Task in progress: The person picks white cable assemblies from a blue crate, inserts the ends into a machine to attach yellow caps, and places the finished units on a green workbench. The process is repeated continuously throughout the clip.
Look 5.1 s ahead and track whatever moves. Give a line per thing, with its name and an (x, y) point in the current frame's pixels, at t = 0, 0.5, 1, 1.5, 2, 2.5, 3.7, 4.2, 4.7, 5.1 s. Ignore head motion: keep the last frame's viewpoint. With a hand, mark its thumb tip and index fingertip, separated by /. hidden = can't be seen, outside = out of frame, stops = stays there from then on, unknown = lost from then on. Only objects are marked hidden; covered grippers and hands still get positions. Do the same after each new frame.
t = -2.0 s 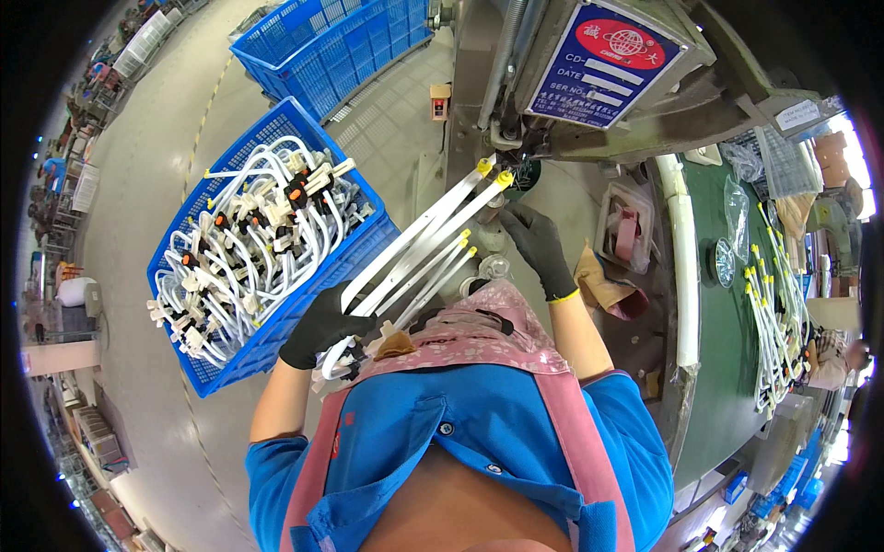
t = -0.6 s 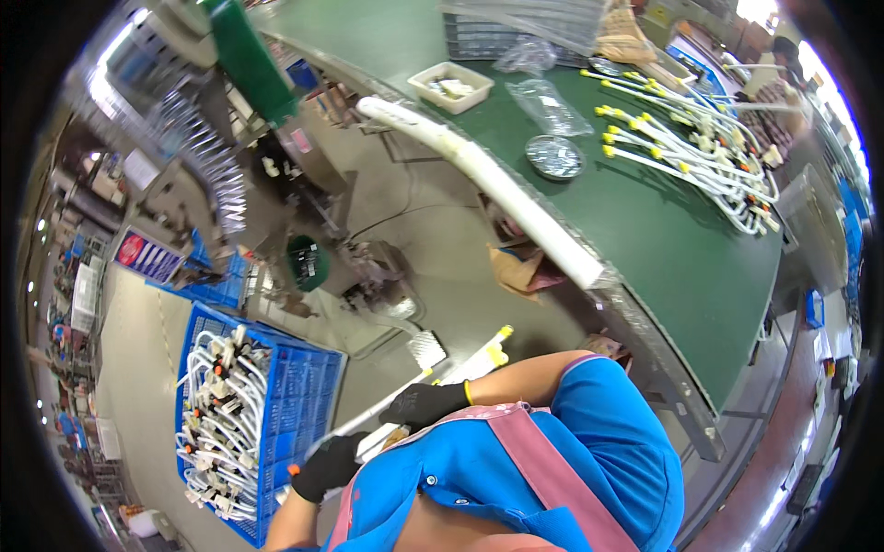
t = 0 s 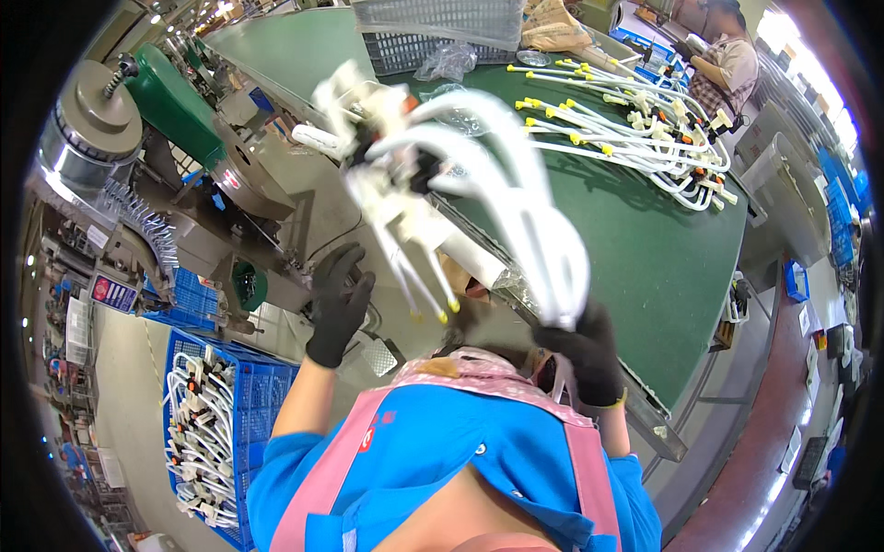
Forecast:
bundle of white bent tubes with yellow caps: (442, 172) (581, 137) (579, 56) outside (654, 159) (653, 165) (641, 147) (641, 147) hidden hidden
left hand: (371, 279)/(359, 253) (473, 206)/(478, 188) (448, 128)/(453, 114) outside (614, 152)/(621, 136) (606, 154)/(607, 132) (563, 189)/(564, 186) (460, 297)/(466, 294) (280, 412)/(281, 404) (249, 462)/(252, 461)
right hand: (539, 336)/(541, 313) (637, 310)/(649, 292) (657, 156)/(659, 158) (676, 126)/(687, 123) (611, 306)/(616, 310) (630, 231)/(629, 232) (603, 201)/(583, 176) (484, 319)/(476, 265) (262, 406)/(261, 388) (208, 455)/(208, 449)

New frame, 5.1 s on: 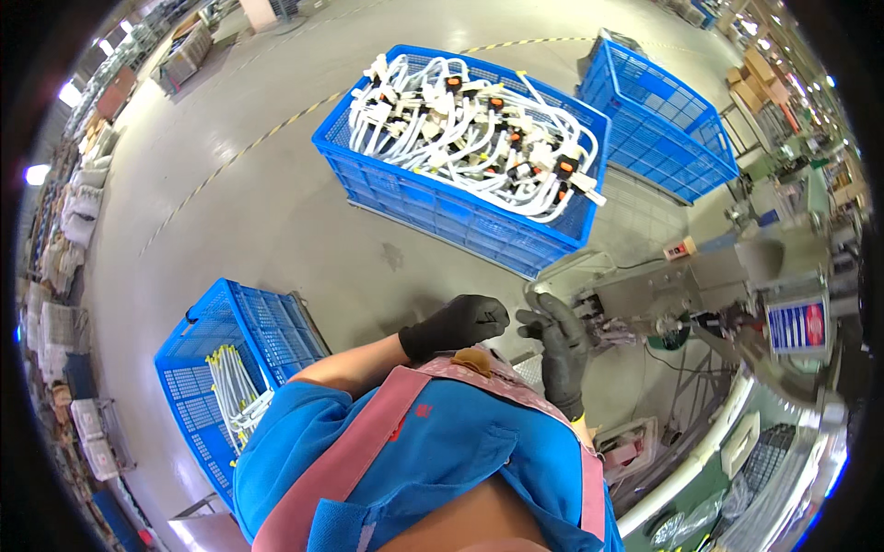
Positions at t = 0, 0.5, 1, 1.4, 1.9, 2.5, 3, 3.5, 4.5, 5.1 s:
bundle of white bent tubes with yellow caps: hidden hidden (383, 131) (384, 129) (398, 104) (396, 62) outside outside (618, 355) (630, 285)
left hand: (502, 330)/(500, 326) (504, 258)/(502, 249) (380, 177)/(374, 171) (376, 172)/(377, 156) (384, 133)/(393, 137) (383, 109)/(399, 104) (374, 25)/(399, 25) (431, 3)/(457, 5) (568, 274)/(596, 303) (591, 276)/(604, 304)
right hand: (550, 329)/(545, 296) (597, 220)/(582, 214) (528, 152)/(519, 158) (459, 140)/(457, 149) (439, 155)/(443, 162) (386, 89)/(397, 92) (458, 19)/(455, 29) (462, 15)/(474, 18) (559, 448)/(580, 429) (604, 306)/(619, 305)

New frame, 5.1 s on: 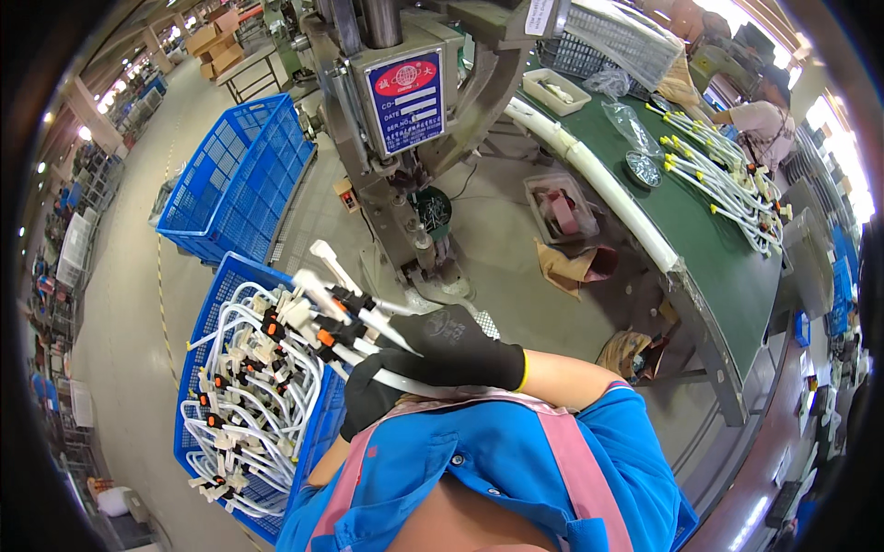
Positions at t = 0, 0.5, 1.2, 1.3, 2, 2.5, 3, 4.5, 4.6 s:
bundle of white bent tubes with yellow caps: (370, 342) (417, 336) (473, 312) (468, 312) (422, 323) (400, 316) (394, 324) (404, 329) (406, 327)
left hand: (369, 364)/(396, 343) (358, 366)/(361, 312) (455, 392)/(442, 387) (457, 387)/(429, 370) (413, 396)/(400, 383) (385, 405)/(372, 386) (368, 399)/(350, 379) (382, 409)/(366, 372) (383, 411)/(369, 373)
right hand: (395, 367)/(394, 342) (507, 345)/(485, 326) (469, 340)/(448, 337) (461, 348)/(443, 347) (451, 219)/(446, 202) (426, 220)/(425, 211) (421, 222)/(422, 213) (430, 229)/(433, 222) (431, 227)/(434, 220)

